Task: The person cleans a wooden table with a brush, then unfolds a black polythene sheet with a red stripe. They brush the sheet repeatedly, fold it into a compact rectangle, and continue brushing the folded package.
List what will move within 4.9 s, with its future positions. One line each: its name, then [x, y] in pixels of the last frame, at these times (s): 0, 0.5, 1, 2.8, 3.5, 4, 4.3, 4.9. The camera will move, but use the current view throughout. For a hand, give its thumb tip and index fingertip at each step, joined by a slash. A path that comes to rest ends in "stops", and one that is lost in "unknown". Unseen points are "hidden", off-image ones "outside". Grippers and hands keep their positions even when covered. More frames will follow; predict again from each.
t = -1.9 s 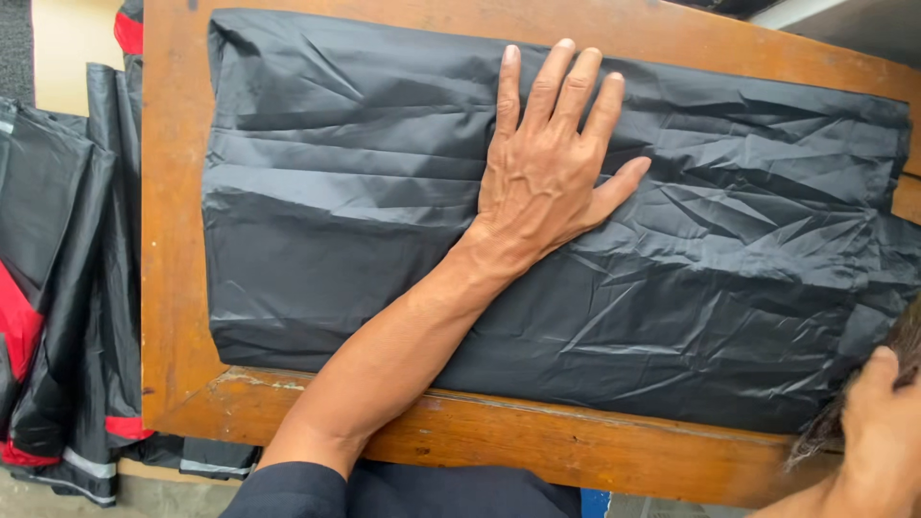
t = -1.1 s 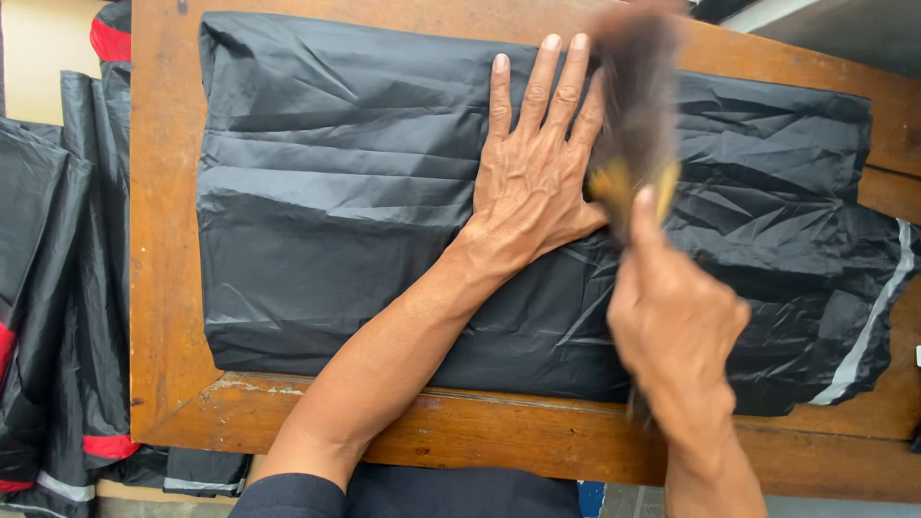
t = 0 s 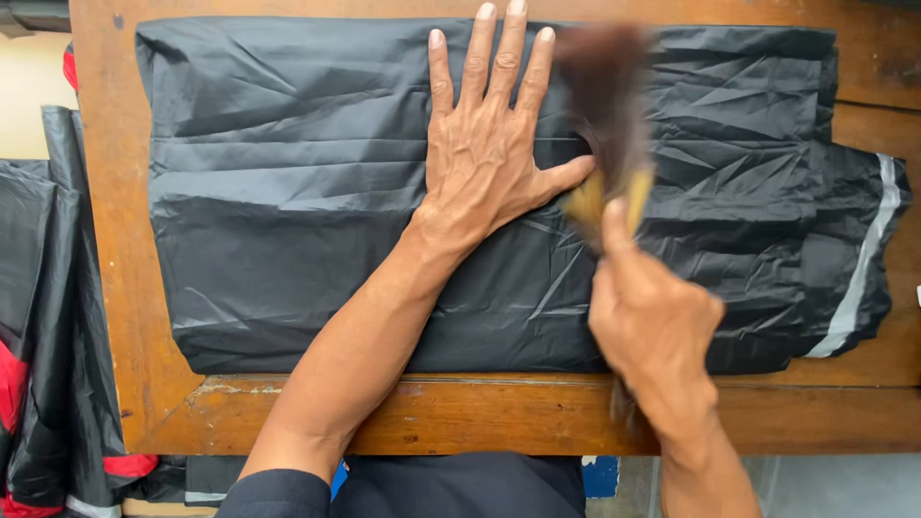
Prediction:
black folded waterproof sheet with reflective stripe: [511, 199] [511, 199] [511, 199] [511, 199] [510, 209] [532, 202] stops
brown and yellow feather duster: [609, 194] [641, 281] [562, 255] [546, 293] [584, 238] [588, 230] [587, 231] [740, 260]
left hand: [593, 158]/[549, 27] [597, 156]/[548, 32] [580, 73]/[537, 28] unknown
right hand: [618, 258]/[613, 205] [648, 329]/[658, 292] [571, 339]/[566, 285] [532, 385]/[534, 335] [578, 321]/[596, 266] [578, 317]/[600, 261] [567, 317]/[593, 263] [707, 328]/[732, 287]

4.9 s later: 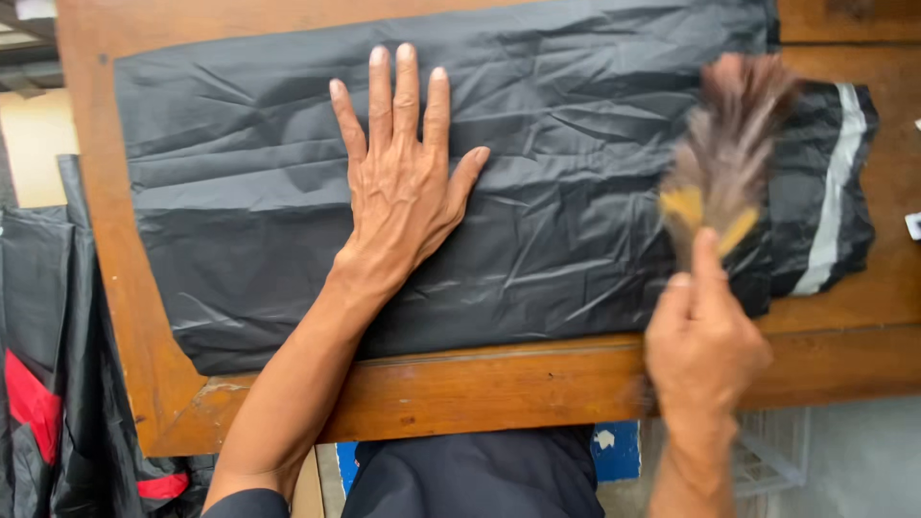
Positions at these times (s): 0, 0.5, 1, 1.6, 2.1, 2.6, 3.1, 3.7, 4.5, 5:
brown and yellow feather duster: [709, 213] [757, 255] [841, 270] [848, 265] stops
left hand: [492, 153]/[447, 71] [576, 192]/[555, 104] [637, 291]/[639, 190] [630, 280]/[641, 191] [623, 260]/[637, 190] [640, 299]/[644, 193] [638, 331]/[649, 192] [439, 183]/[365, 73] [419, 169]/[337, 63] [415, 174]/[328, 75]
right hand: [680, 283]/[699, 237] [732, 318]/[748, 282] [796, 325]/[819, 295] [593, 300]/[661, 202] [558, 331]/[624, 208] [602, 307]/[697, 195] [691, 250]/[783, 175] [580, 274]/[632, 185] [578, 65]/outside [506, 171]/[525, 85]

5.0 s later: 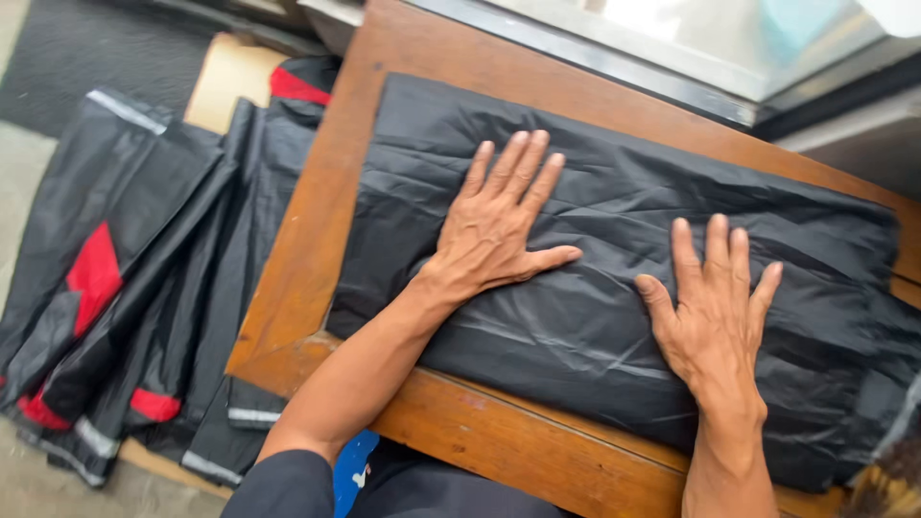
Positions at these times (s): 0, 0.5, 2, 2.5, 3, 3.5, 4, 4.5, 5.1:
left hand: [582, 245]/[563, 150] [506, 162]/[489, 95] [503, 156]/[490, 89] [505, 156]/[491, 88] [506, 154]/[493, 84] [508, 160]/[491, 96] [508, 160]/[494, 91] [511, 161]/[497, 92] [511, 159]/[547, 78]
right hand: [654, 276]/[695, 220] [650, 273]/[695, 220] [653, 267]/[696, 216] [654, 268]/[698, 214] [656, 259]/[697, 209] [635, 274]/[690, 221] [734, 272]/[797, 242] [687, 207]/[748, 160] [825, 240]/[838, 179]

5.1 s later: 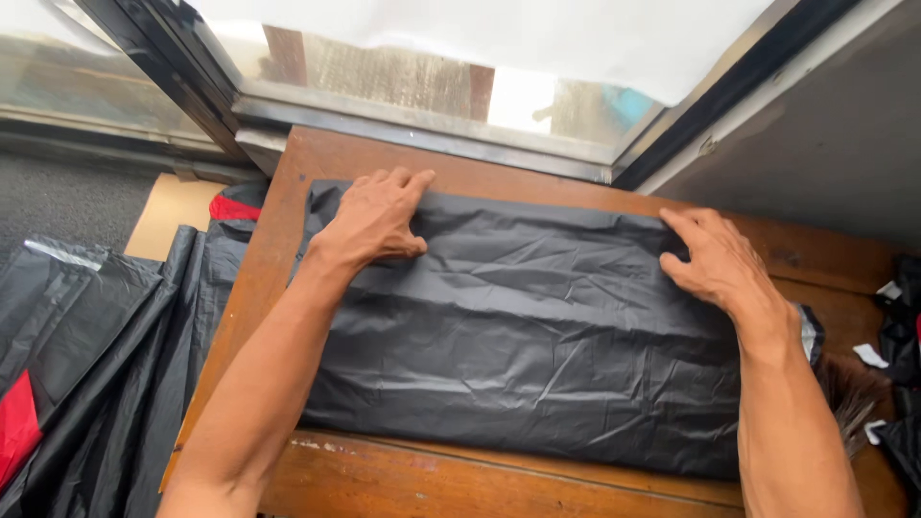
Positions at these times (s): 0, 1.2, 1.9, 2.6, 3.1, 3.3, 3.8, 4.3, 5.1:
black folded waterproof sheet with reflective stripe: [532, 328] [519, 392] [531, 393] [520, 294] [521, 304] [517, 328] [518, 337] [523, 329] [523, 329]
brown and yellow feather duster: [852, 410] [852, 410] [852, 410] [852, 410] [852, 410] [852, 410] [852, 410] [809, 365] [752, 305]
left hand: [415, 239]/[430, 174] [431, 249]/[396, 268] [421, 296]/[414, 238] [363, 313]/[361, 327] [372, 354]/[412, 331] [416, 454]/[416, 373] [596, 343]/[607, 259] [599, 358]/[610, 260] [597, 356]/[608, 261]
right hand: [670, 256]/[664, 210] [638, 280]/[665, 294] [649, 287]/[662, 279] [733, 410]/[695, 383] [656, 426]/[635, 410] [665, 449]/[642, 435] [655, 472]/[653, 447] unknown

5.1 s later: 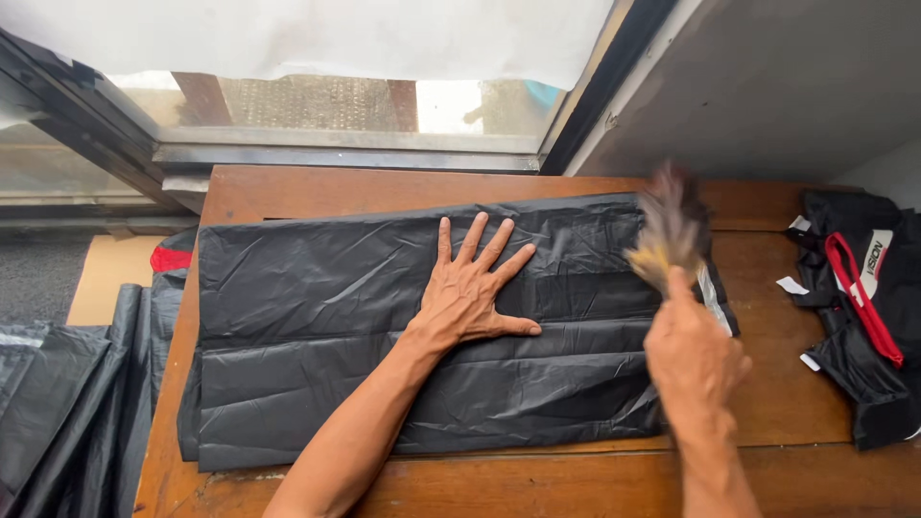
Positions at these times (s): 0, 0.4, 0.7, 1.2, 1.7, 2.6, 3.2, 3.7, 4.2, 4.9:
brown and yellow feather duster: [668, 262] [631, 271] [640, 277] [457, 268] [563, 237] [497, 261] [709, 283] stops
left hand: [539, 336]/[534, 245] [541, 336]/[539, 245] [488, 306]/[466, 219] [464, 305]/[436, 220] [466, 303]/[436, 215] [462, 302]/[432, 217] [462, 302]/[433, 213] [455, 291]/[436, 214] [464, 303]/[434, 214] [357, 279]/[313, 212]
right hand: [668, 304]/[671, 269] [640, 320]/[631, 283] [659, 322]/[650, 286] [493, 311]/[475, 271] [578, 290]/[567, 252] [531, 301]/[517, 265] [571, 251]/[600, 231] [428, 261]/[457, 205] [575, 220]/[617, 190] [446, 246]/[485, 203]

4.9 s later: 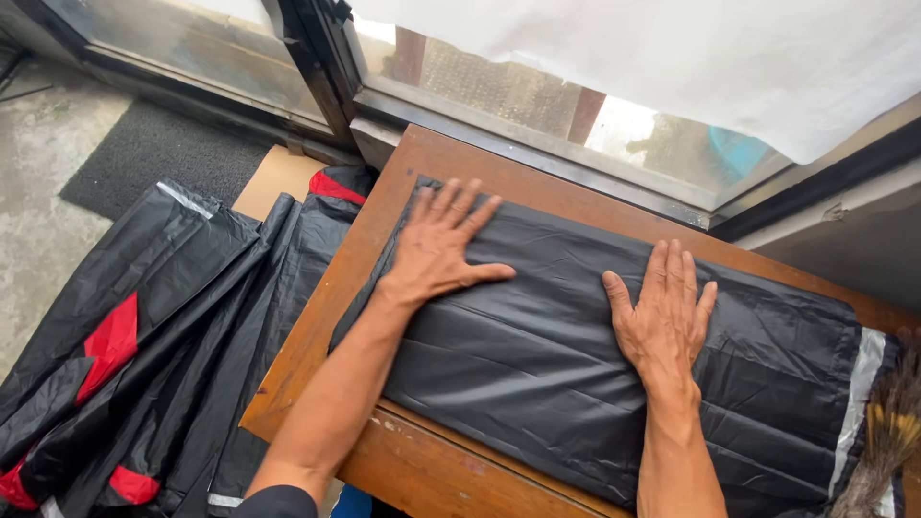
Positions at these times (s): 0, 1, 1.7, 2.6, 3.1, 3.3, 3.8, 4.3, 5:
black folded waterproof sheet with reflective stripe: [604, 353] [604, 353] [604, 353] [630, 361] [603, 348] [594, 347] [609, 354] [583, 360] [560, 385]
left hand: [510, 274]/[491, 197] [563, 292]/[565, 232] [414, 392]/[433, 301] [395, 398]/[436, 361] [418, 244]/[412, 234] [438, 227]/[428, 215] [457, 204]/[453, 163] [612, 260]/[615, 239] [649, 328]/[661, 279]
right hand: [606, 275]/[658, 247] [544, 270]/[583, 228] [808, 485]/[851, 451] outside [920, 411]/outside [864, 404]/outside [776, 399]/[813, 367] [750, 390]/[791, 361] [619, 355]/[668, 300]

